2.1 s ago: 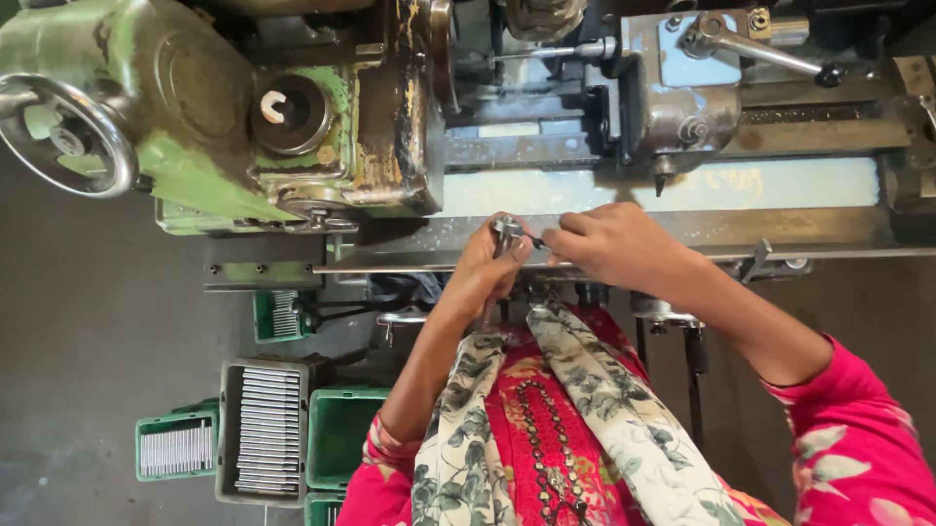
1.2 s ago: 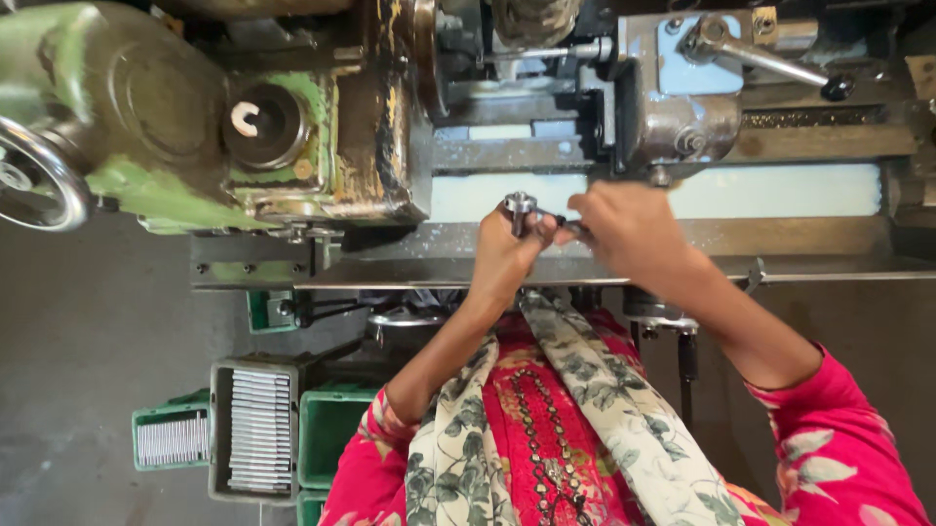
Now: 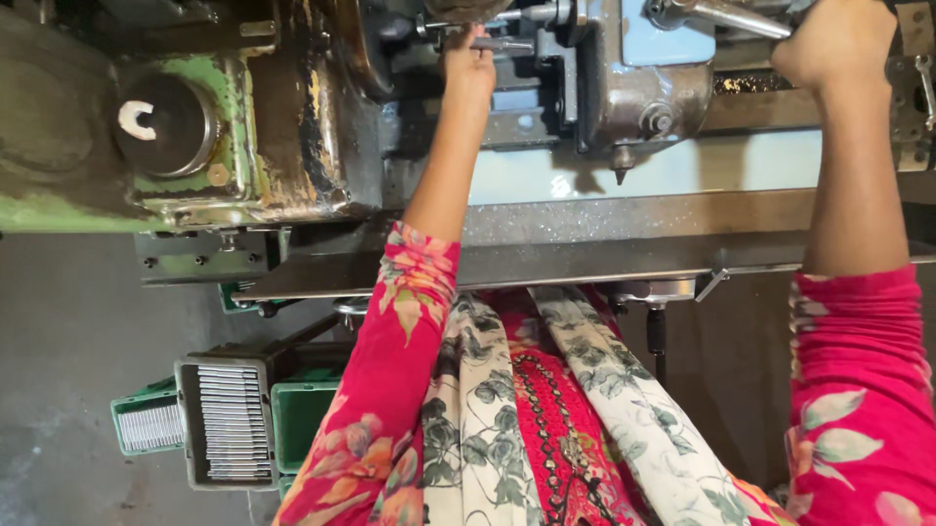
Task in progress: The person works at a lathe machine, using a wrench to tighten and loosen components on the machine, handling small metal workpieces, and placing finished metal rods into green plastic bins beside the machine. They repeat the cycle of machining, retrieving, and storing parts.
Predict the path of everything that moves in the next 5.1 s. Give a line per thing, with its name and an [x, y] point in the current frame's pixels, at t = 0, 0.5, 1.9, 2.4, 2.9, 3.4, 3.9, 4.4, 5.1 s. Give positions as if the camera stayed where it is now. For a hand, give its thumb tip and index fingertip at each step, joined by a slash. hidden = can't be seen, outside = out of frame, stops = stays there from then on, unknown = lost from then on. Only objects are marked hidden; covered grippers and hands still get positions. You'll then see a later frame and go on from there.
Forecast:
steel rod: [494, 44] [477, 76] hidden hidden hidden hidden hidden hidden hidden
steel rod: [490, 18] [479, 71] hidden hidden [452, 92] [462, 113] [276, 337] [377, 332] [375, 421]
wrench-like ring clamp with black handle: [424, 25] hidden hidden hidden [402, 96] [410, 83] [279, 342] [379, 324] [421, 414]
chrome lever with black knob: [749, 20] [714, 17] hidden hidden hidden hidden hidden hidden hidden
right hand: [788, 44]/[801, 34] [750, 53]/[771, 45] unknown

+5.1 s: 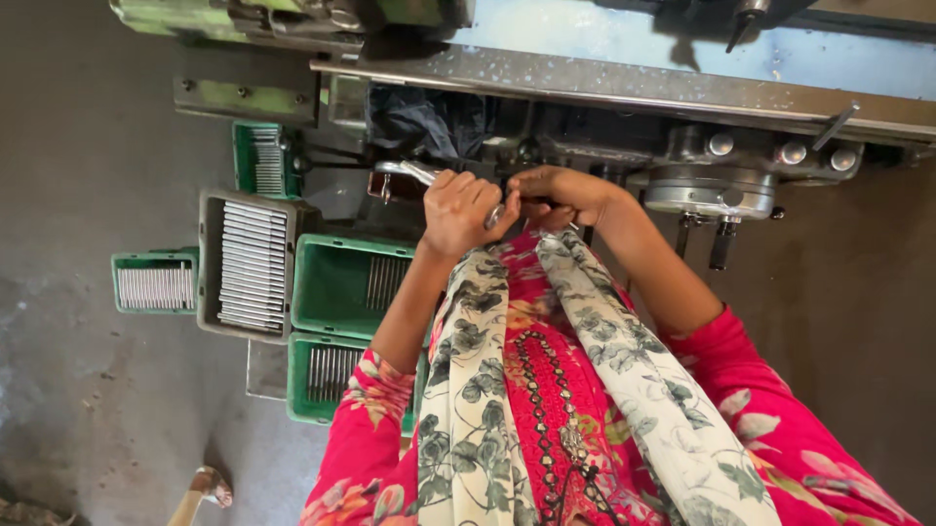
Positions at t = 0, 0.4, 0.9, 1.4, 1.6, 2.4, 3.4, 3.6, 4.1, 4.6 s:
steel rod: [456, 194] [477, 179] [476, 250] [442, 269] [417, 286] [385, 300] hidden hidden hidden hidden
steel rod: hidden hidden hidden hidden hidden hidden [332, 379] [323, 378] [445, 232] [478, 244]
wrench-like ring clamp with black handle: [500, 209] [487, 171] [576, 155] [596, 191] [610, 195] [663, 256] [611, 220] [603, 223] [511, 197] [500, 201]
left hand: [508, 183]/[483, 204] [498, 157]/[489, 183] [451, 206]/[490, 229] [371, 233]/[444, 250] [360, 256]/[417, 265] [398, 285]/[361, 276] [340, 359]/[326, 357] [336, 356]/[326, 356] [433, 218]/[429, 199] [477, 197]/[488, 188]
right hand: [513, 184]/[520, 202] [509, 168]/[509, 183] [580, 161]/[593, 158] [608, 194]/[621, 193] [621, 199]/[631, 199] [670, 258]/[675, 257] [627, 226]/[627, 221] [615, 226]/[617, 223] [522, 197]/[528, 192] [506, 206]/[516, 197]

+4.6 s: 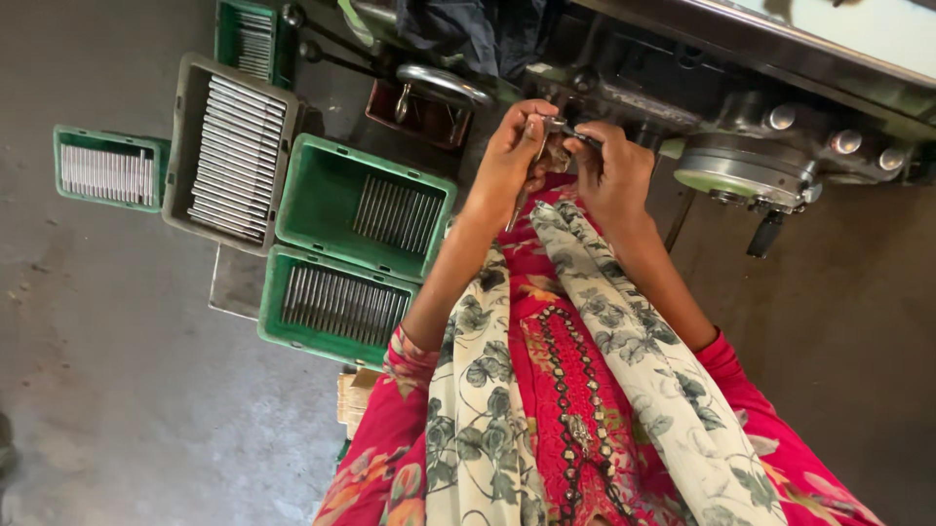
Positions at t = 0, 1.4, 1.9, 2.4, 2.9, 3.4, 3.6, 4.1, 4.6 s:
steel rod: [528, 175] [545, 135] [574, 133] [652, 20] [614, 29] outside outside outside outside
wrench-like ring clamp with black handle: [566, 129] [585, 106] [636, 96] outside outside outside outside hidden hidden
chrome lever with black knob: hidden hidden hidden hidden outside [878, 32] [895, 26] [879, 29] [869, 33]
left hand: [541, 119]/[553, 113] [586, 91]/[584, 109] [662, 125]/[630, 109] [731, 22]/[671, 64] outside outside outside outside outside
right hand: [571, 135]/[585, 127] [614, 139]/[625, 115] [657, 144]/[683, 123] [761, 17]/[790, 61] outside/[927, 87] [900, 81]/[926, 83] [912, 68]/[935, 67] [883, 90]/[913, 89] [893, 102]/[908, 103]

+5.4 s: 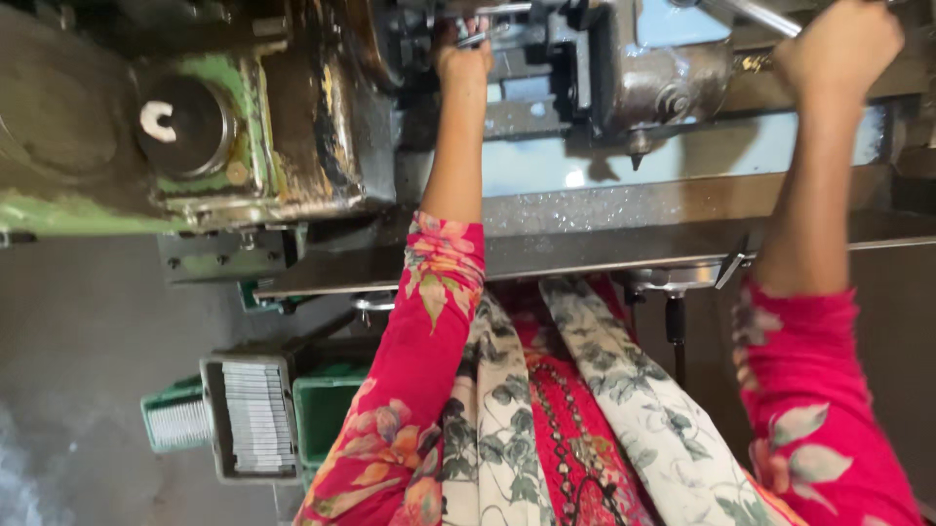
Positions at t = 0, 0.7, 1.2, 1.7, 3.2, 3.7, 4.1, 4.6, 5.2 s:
steel rod: [471, 39] [469, 37] [467, 32] [465, 26] [343, 303] [362, 331] [384, 283] [422, 293] [430, 280]
wrench-like ring clamp with black handle: hidden hidden hidden hidden [337, 293] [339, 310] [380, 271] [427, 277] [441, 263]
chrome lever with black knob: [763, 16] [751, 33] [777, 24] [807, 14] outside hidden hidden hidden hidden
right hand: [798, 44]/[823, 34] [787, 57]/[791, 53] unknown

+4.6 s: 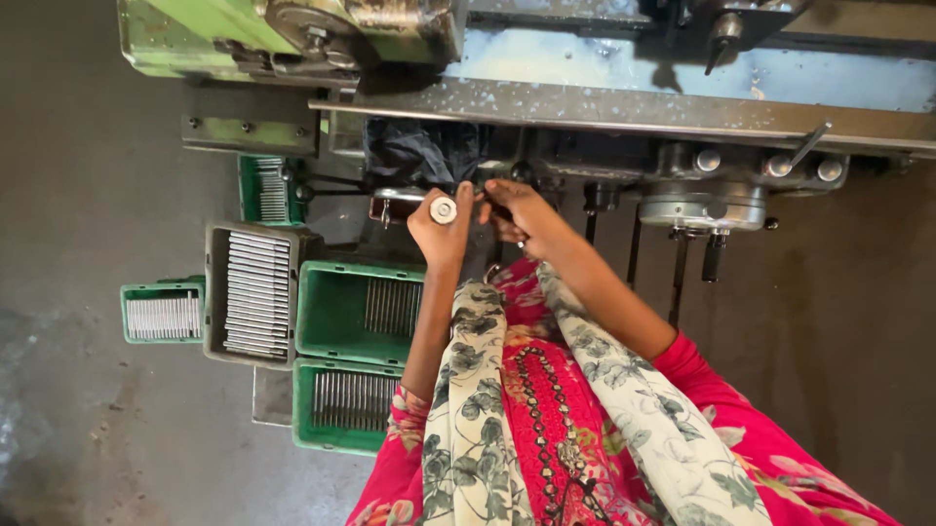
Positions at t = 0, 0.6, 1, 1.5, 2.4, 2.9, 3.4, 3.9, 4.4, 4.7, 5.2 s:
steel rod: [445, 216] [456, 202] [464, 243] hidden hidden hidden hidden hidden hidden hidden hidden
steel rod: hidden hidden hidden hidden hidden [339, 394] [479, 203] [508, 207] [533, 263] [482, 262] [476, 249]
wrench-like ring clamp with black handle: [446, 210] [464, 196] [494, 211] [662, 259] [609, 212] [621, 224] [516, 172] [525, 190] [553, 249] [548, 260] [472, 198]
left hand: [461, 182]/[448, 210] [466, 176]/[453, 205] [460, 245]/[448, 248] unknown
right hand: [492, 184]/[482, 200] [484, 186]/[493, 209] [508, 217]/[511, 213] [673, 262]/[677, 257] [624, 215]/[627, 209] [636, 223]/[634, 218] [536, 171]/[543, 170] [544, 197]/[552, 187] [578, 221]/[564, 246] [556, 270]/[557, 284] [495, 211]/[500, 195]

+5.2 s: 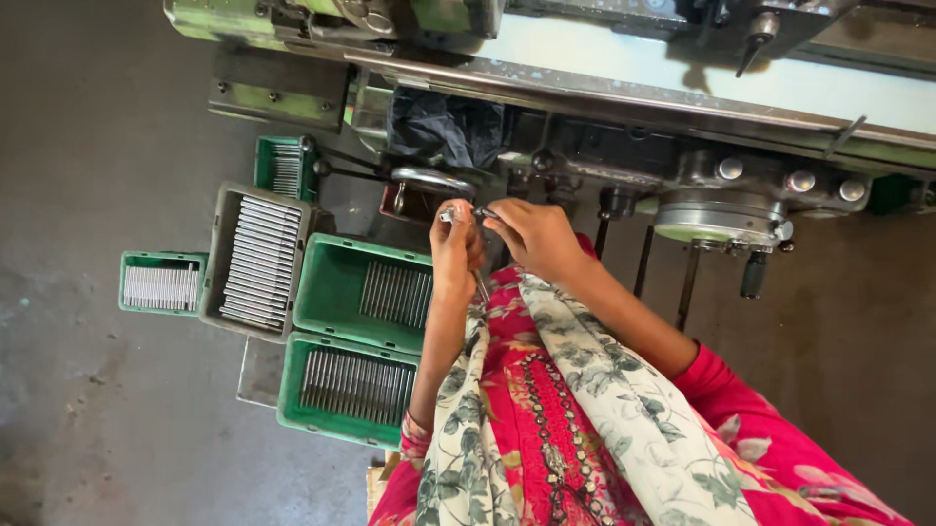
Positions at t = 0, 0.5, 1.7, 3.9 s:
steel rod: [468, 263] [485, 256] [496, 247] outside
wrench-like ring clamp with black handle: [468, 213] [501, 225] [510, 222] hidden
left hand: [461, 204]/[468, 210] [508, 227]/[500, 225] [524, 226]/[513, 217] outside
right hand: [489, 226]/[495, 212] [537, 241]/[522, 222] [543, 247]/[547, 226] [896, 27]/[911, 22]

